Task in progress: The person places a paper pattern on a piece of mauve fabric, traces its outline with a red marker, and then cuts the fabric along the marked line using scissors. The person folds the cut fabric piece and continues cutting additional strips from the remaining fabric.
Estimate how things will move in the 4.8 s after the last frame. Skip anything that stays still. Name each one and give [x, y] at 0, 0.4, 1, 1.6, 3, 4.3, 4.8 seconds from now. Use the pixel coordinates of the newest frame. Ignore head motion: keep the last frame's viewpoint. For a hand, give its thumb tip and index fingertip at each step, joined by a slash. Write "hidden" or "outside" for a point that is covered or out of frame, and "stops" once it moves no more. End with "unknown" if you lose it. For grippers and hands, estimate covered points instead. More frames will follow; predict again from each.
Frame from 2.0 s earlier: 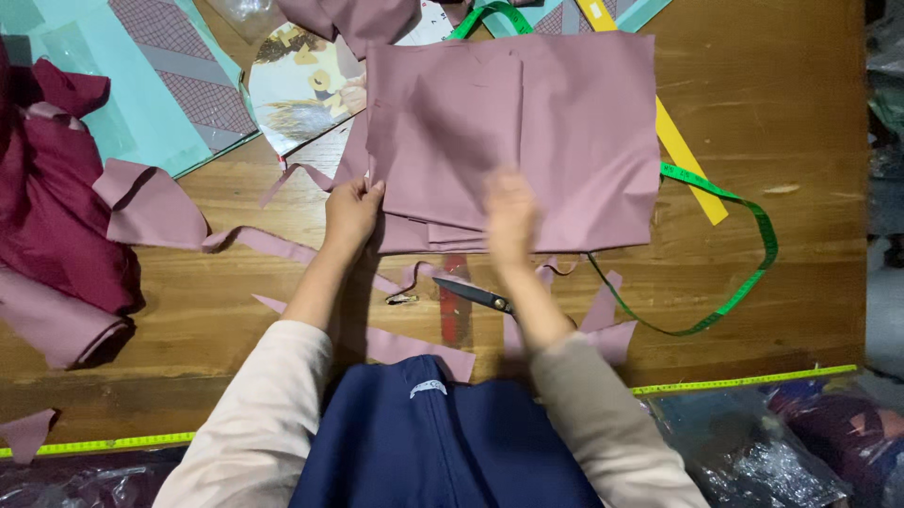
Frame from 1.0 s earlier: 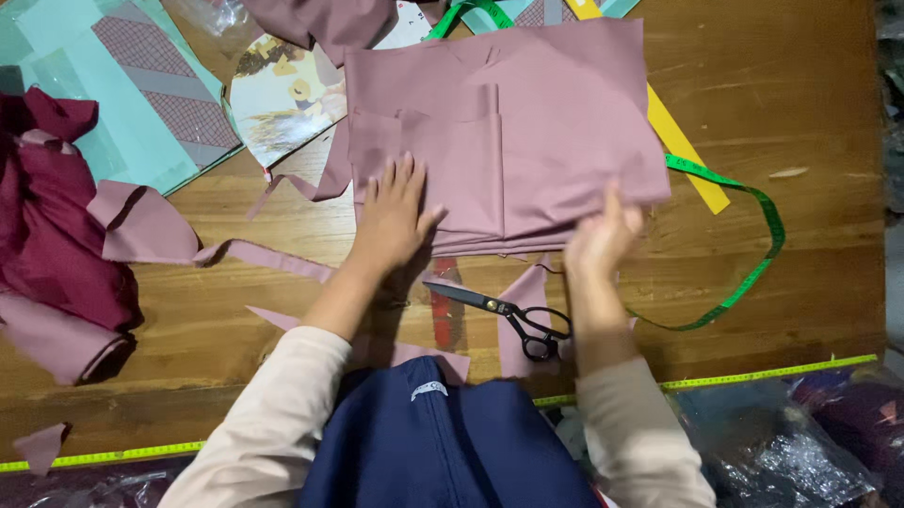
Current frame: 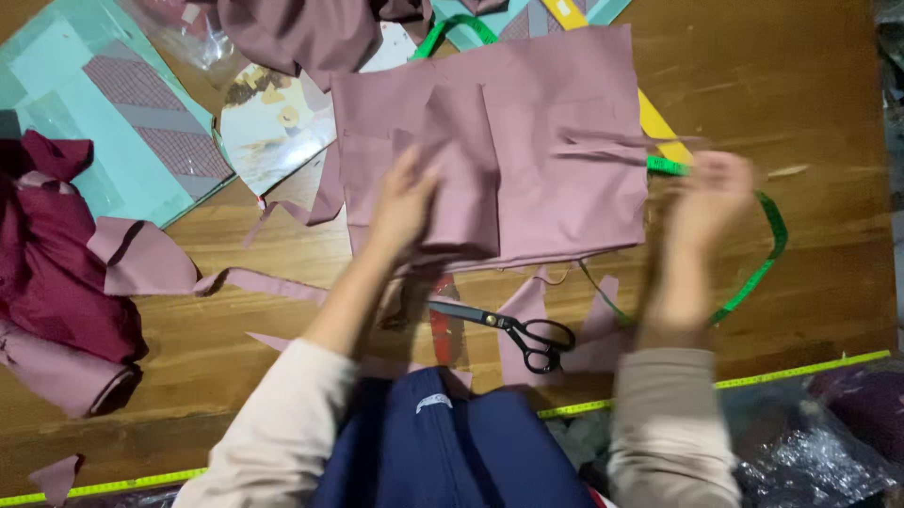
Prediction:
folded mauve fabric stack: [489, 152] [490, 154] [495, 149] [495, 151] [497, 155] [542, 147] [303, 132]
small mauve fabric trimmings: [636, 144] [747, 203] [743, 217] stops
left hand: [451, 170]/[436, 142] [417, 218]/[397, 198] [391, 209]/[367, 194] [388, 195]/[384, 198] [486, 247]/[480, 206] [491, 234]/[482, 199] [243, 237]/[240, 197]
right hand: [697, 163]/[704, 164] [734, 218]/[751, 205] [599, 198]/[614, 191] [466, 206]/[479, 196] [471, 175]/[495, 161] [562, 162]/[569, 140] [355, 204]/[350, 157]

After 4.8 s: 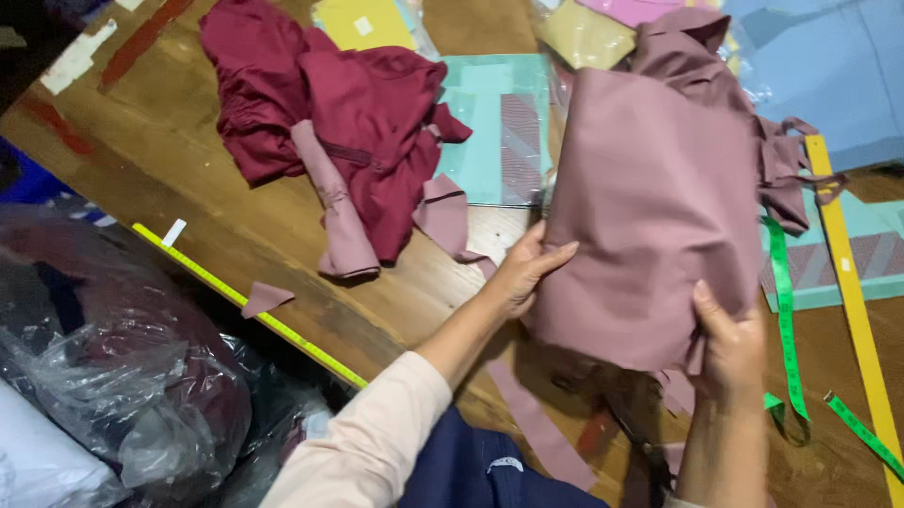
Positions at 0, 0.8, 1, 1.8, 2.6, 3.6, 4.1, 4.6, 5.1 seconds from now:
folded mauve fabric stack: [653, 219] [526, 284] [489, 300] [357, 249] stops
black tailor's scissors: [631, 430] [631, 430] [631, 430] [665, 441] [856, 469] [837, 443] [852, 462] stops
crumpled mauve fabric bundle: [685, 49] [685, 49] [685, 49] [685, 49] [685, 49] [713, 339] [634, 290] [538, 135] [537, 163]
irregular mauve fabric remnant: [784, 162] [784, 162] [784, 162] [784, 162] [784, 162] [784, 162] [784, 162] [708, 144] [874, 182]
green measuring tape: [791, 367] [791, 367] [791, 367] [791, 367] [887, 412] outside stops
long narrow mauve strip: [480, 262] [480, 262] [480, 262] [480, 262] [795, 437] [882, 382] stops
pointed mauve fabric strip: [540, 423] [540, 423] [540, 423] [540, 423] [683, 485] [715, 482] [715, 482] hidden hidden
curved printed paper pattern: [603, 197] [603, 197] [603, 197] [603, 197] [603, 197] [603, 197] [603, 197] [639, 189] [607, 189]
left hand: [573, 250]/[576, 226] [477, 304]/[456, 264] [454, 321]/[435, 291] [479, 374]/[463, 304] [840, 382]/[866, 347] [646, 325]/[652, 316] [542, 314]/[555, 283] [588, 207]/[589, 176] [796, 230]/[748, 112]
right hand: [690, 287]/[701, 257] [554, 352]/[581, 323] [522, 360]/[543, 332] [658, 442]/[667, 434] [856, 482]/[876, 479] [842, 434]/[860, 423] [747, 230]/[761, 212] [741, 153]/[740, 141] outside

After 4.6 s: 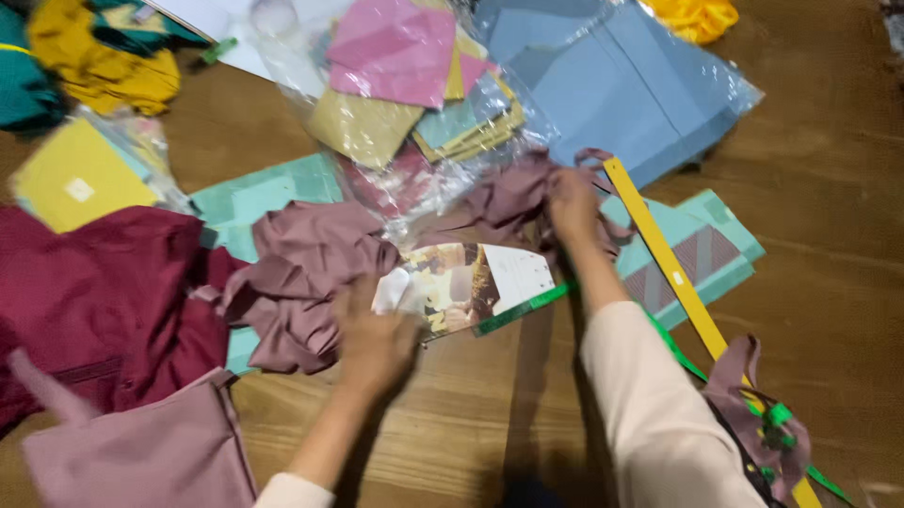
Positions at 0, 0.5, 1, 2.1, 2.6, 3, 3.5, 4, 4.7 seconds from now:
crumpled mauve fabric bundle: [308, 282] [315, 319] stops
irregular mauve fabric remnant: [516, 200] [623, 320] [503, 437] outside outside outside outside outside [689, 384]
curved printed paper pattern: [455, 286] [413, 309] stops
left hand: [413, 318]/[402, 284] [578, 373]/[486, 242] [383, 435]/[373, 432] outside outside unknown
right hand: [552, 195]/[547, 184] [709, 283]/[705, 261] [643, 468]/[648, 448] outside outside outside outside [545, 500]/[552, 476] outside

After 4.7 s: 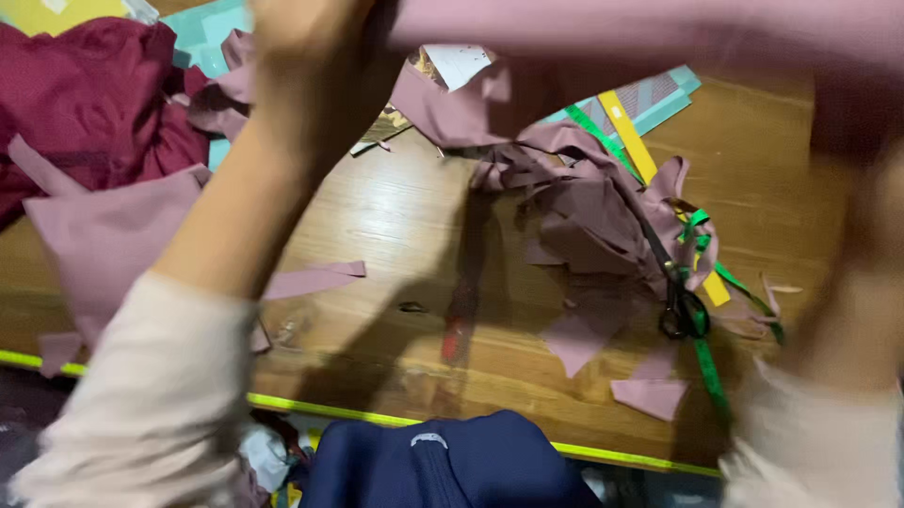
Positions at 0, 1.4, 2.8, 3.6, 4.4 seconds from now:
irregular mauve fabric remnant: [579, 56] [444, 237] [453, 268] [452, 285] [455, 299]
right hand: [863, 122]/[829, 69] [468, 170]/[468, 134] [583, 207]/[589, 214] [539, 314]/[542, 312] [538, 352]/[551, 336]

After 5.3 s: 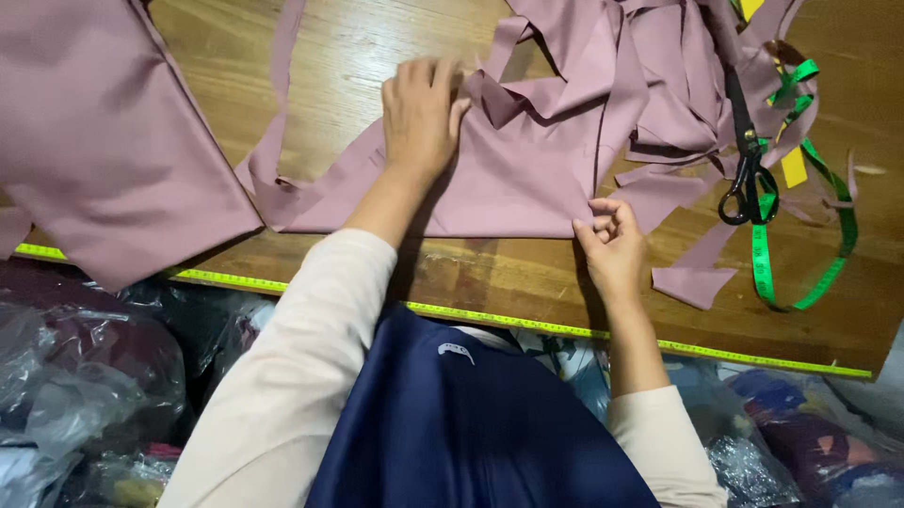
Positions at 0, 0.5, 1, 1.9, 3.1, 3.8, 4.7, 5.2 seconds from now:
black tailor's scissors: [747, 148] [747, 148] [744, 153] [747, 162] [752, 167] [739, 277] [633, 242] [609, 244]
irregular mauve fabric remnant: [501, 162] [487, 170] [487, 170] [506, 168] [486, 169] [465, 164] stops
left hand: [468, 105]/[459, 80] [402, 198]/[374, 143] [550, 228]/[542, 174] [578, 193]/[571, 168] [565, 229]/[577, 190] [568, 237]/[579, 197] [560, 237]/[584, 229] [563, 233]/[591, 220]
right hand: [578, 224]/[592, 209] [642, 222]/[649, 216] [733, 204]/[773, 190] [729, 201]/[755, 192] [718, 221]/[745, 205] [707, 317]/[719, 305] [645, 275]/[663, 239] [621, 271]/[648, 244]

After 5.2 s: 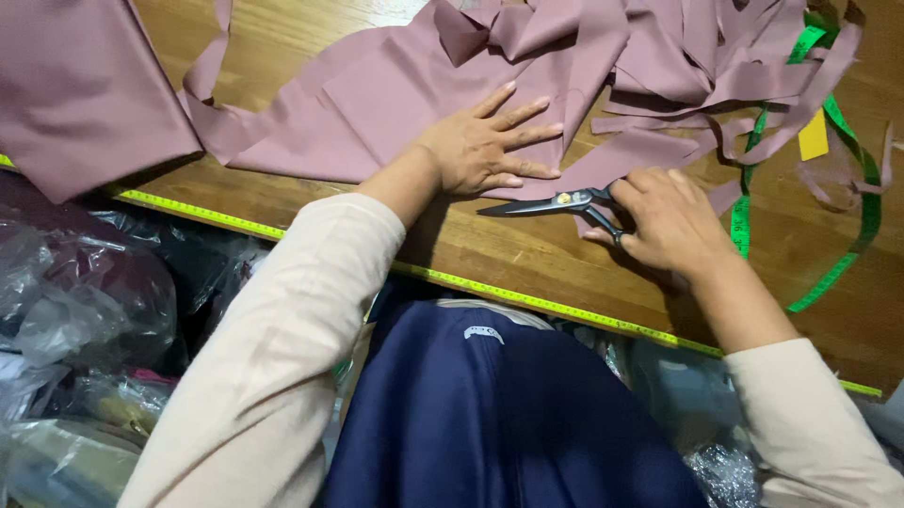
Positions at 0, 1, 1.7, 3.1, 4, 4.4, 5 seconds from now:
black tailor's scissors: [569, 200] [495, 204] [441, 201] [361, 193] [484, 166] [708, 124] [739, 193]
irregular mauve fabric remnant: [438, 99] [438, 99] [438, 99] [438, 99] [438, 99] [465, 105] [449, 109]
left hand: [523, 186]/[559, 174] [497, 163]/[481, 75] [493, 160]/[480, 79] [466, 148]/[444, 69] [414, 63]/[421, 45] [547, 197]/[558, 172] [543, 149]/[540, 159]
right hand: [589, 236]/[624, 210] [510, 234]/[543, 214] [468, 238]/[485, 209] [407, 229]/[416, 225] [483, 206]/[518, 189] [677, 175]/[713, 184] [725, 255]/[754, 233]

